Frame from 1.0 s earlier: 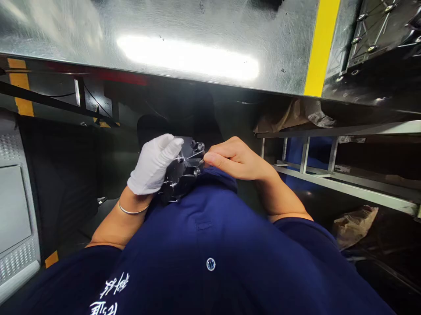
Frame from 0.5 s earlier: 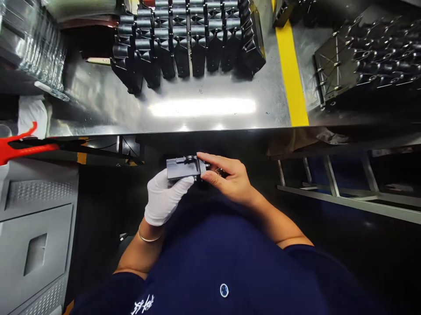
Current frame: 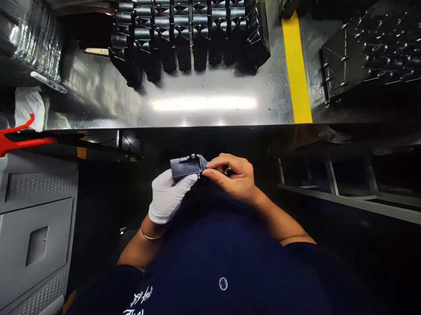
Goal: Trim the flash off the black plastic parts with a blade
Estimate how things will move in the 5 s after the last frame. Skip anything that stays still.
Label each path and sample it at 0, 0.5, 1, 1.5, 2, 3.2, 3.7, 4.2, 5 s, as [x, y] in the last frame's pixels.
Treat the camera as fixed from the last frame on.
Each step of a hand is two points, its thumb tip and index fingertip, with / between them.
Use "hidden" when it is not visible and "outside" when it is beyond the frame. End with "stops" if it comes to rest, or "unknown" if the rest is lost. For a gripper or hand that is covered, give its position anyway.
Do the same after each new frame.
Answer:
black plastic part: [187, 167] [186, 167] [188, 168] [187, 169] [187, 169] [187, 161] [204, 165] [203, 167] [298, 54]
slim metal trimming knife: [226, 171] [223, 168] [224, 165] [224, 159] [205, 168] hidden [233, 169] [232, 172] hidden
right hand: [203, 173]/[206, 172] [206, 168]/[204, 165] [208, 169]/[204, 157] [220, 157]/[209, 158] [209, 171]/[200, 172] [211, 150]/[206, 160] [219, 178]/[213, 159] [215, 182]/[212, 166] [302, 59]/[307, 56]

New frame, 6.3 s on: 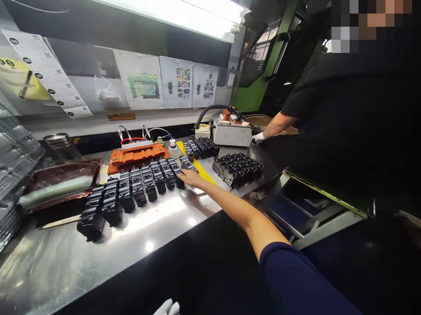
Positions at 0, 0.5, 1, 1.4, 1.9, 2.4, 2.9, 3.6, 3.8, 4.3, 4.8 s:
black plastic part: [224, 173] [224, 173] [226, 177] [170, 232] [159, 266] [161, 268] [160, 269] [161, 265] [161, 263] stops
slim metal trimming knife: hidden hidden hidden [190, 229] [173, 218] [180, 218] [181, 221] [185, 231] [187, 231] [186, 229] [189, 239]
right hand: [178, 174]/[183, 173] [188, 170]/[191, 167] [231, 180]/[232, 177] [186, 235]/[187, 229] [166, 221]/[166, 223] [163, 224]/[170, 224] [165, 227]/[173, 229] [167, 240]/[178, 240] [168, 239]/[178, 240] [171, 237]/[178, 239] [170, 245]/[177, 248]

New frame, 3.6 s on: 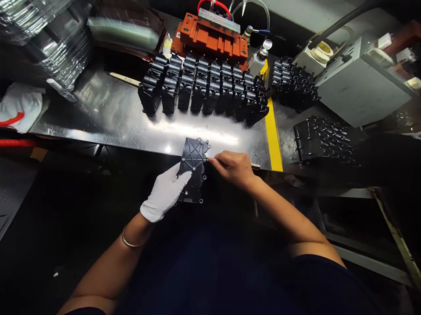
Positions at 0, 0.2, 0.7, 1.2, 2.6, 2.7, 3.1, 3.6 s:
black plastic part: [193, 170] [194, 169] [194, 169] [194, 168] [172, 201] [169, 204] [167, 210] [160, 198]
slim metal trimming knife: [229, 162] [229, 163] [230, 161] [229, 171] [187, 207] [183, 209] [192, 201] [226, 198]
right hand: [210, 157]/[216, 163] [211, 157]/[215, 164] [213, 157]/[216, 163] [210, 163]/[212, 169] [188, 211]/[184, 206] [183, 214]/[182, 212] [192, 204]/[190, 203] [202, 204]/[202, 184]

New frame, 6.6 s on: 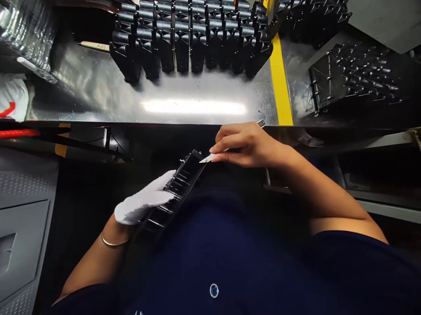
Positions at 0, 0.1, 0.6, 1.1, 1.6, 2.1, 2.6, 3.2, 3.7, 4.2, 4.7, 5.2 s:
black plastic part: [170, 198] [169, 200] [172, 192] [180, 189] [186, 171] [191, 177] [189, 174] [188, 183] [192, 188] [192, 187] [189, 186] [194, 185]
slim metal trimming knife: [213, 157] [213, 159] [206, 135] [221, 155] [226, 157] [230, 167] [223, 171] [230, 169] [222, 182] [221, 170] [222, 169] [225, 176]
left hand: [170, 192]/[186, 177] [172, 195]/[188, 180] [176, 183]/[188, 180] [188, 184]/[190, 168] [191, 185]/[171, 162] [195, 194]/[183, 167] [194, 187]/[179, 169] [180, 189]/[178, 173] [183, 193]/[191, 183] [187, 194]/[189, 177] [186, 187]/[189, 180] [191, 191]/[191, 175]
right hand: [214, 161]/[212, 156] [213, 162]/[211, 158] [205, 137]/[201, 142] [198, 154]/[201, 159] [204, 171]/[220, 165] [207, 189]/[228, 174] [211, 181]/[224, 176] [212, 172]/[228, 177] [215, 192]/[238, 189] [208, 209]/[219, 181] [204, 202]/[219, 177] [215, 199]/[227, 183]

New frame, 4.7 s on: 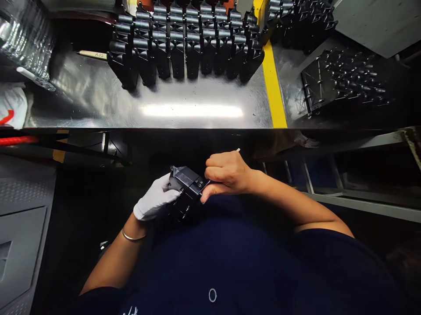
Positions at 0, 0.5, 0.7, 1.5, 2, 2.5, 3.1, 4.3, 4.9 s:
black plastic part: [186, 189] [191, 188] [191, 175] [175, 171] [175, 178] [176, 174] [177, 174] [187, 175] [170, 169]
slim metal trimming knife: [218, 172] [220, 179] [210, 172] [199, 158] [207, 155] [201, 165] [215, 194] [235, 159] [213, 162]
left hand: [183, 190]/[186, 184] [188, 195]/[189, 178] [191, 183]/[188, 166] [176, 167]/[179, 163] [175, 177]/[178, 167] [179, 175]/[180, 169] [184, 187]/[187, 171] unknown
right hand: [200, 206]/[215, 180] [210, 202]/[223, 186] [197, 179]/[204, 176] [199, 162]/[195, 161] [206, 158]/[207, 163] [201, 167]/[202, 169] [205, 213]/[216, 198] [218, 174]/[214, 152] [198, 164]/[199, 169]

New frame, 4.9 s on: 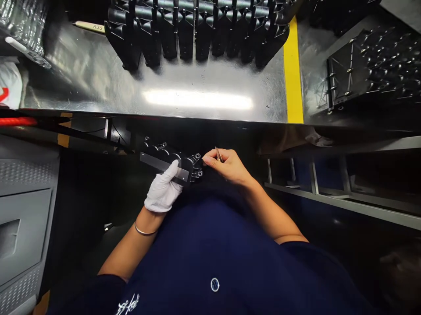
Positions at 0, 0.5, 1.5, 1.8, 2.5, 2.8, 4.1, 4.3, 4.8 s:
black plastic part: [172, 161] [176, 165] [174, 167] [181, 170] [186, 178] [172, 162] [175, 167] [175, 167] [172, 166]
slim metal trimming knife: [218, 156] [219, 156] [205, 166] [203, 161] [221, 166] [208, 151] [205, 163] stops
left hand: [176, 162]/[175, 155] [174, 163]/[180, 150] [179, 166]/[178, 164] [175, 165]/[179, 156] [181, 169]/[183, 164] [162, 159]/[162, 148] [173, 165]/[174, 150] stops
right hand: [202, 158]/[203, 163] [200, 158]/[204, 164] [193, 181]/[209, 173] [204, 163]/[207, 167] [211, 176]/[224, 180] [209, 150]/[207, 164] [204, 167]/[201, 169] [205, 168]/[202, 170] [206, 164]/[202, 168]

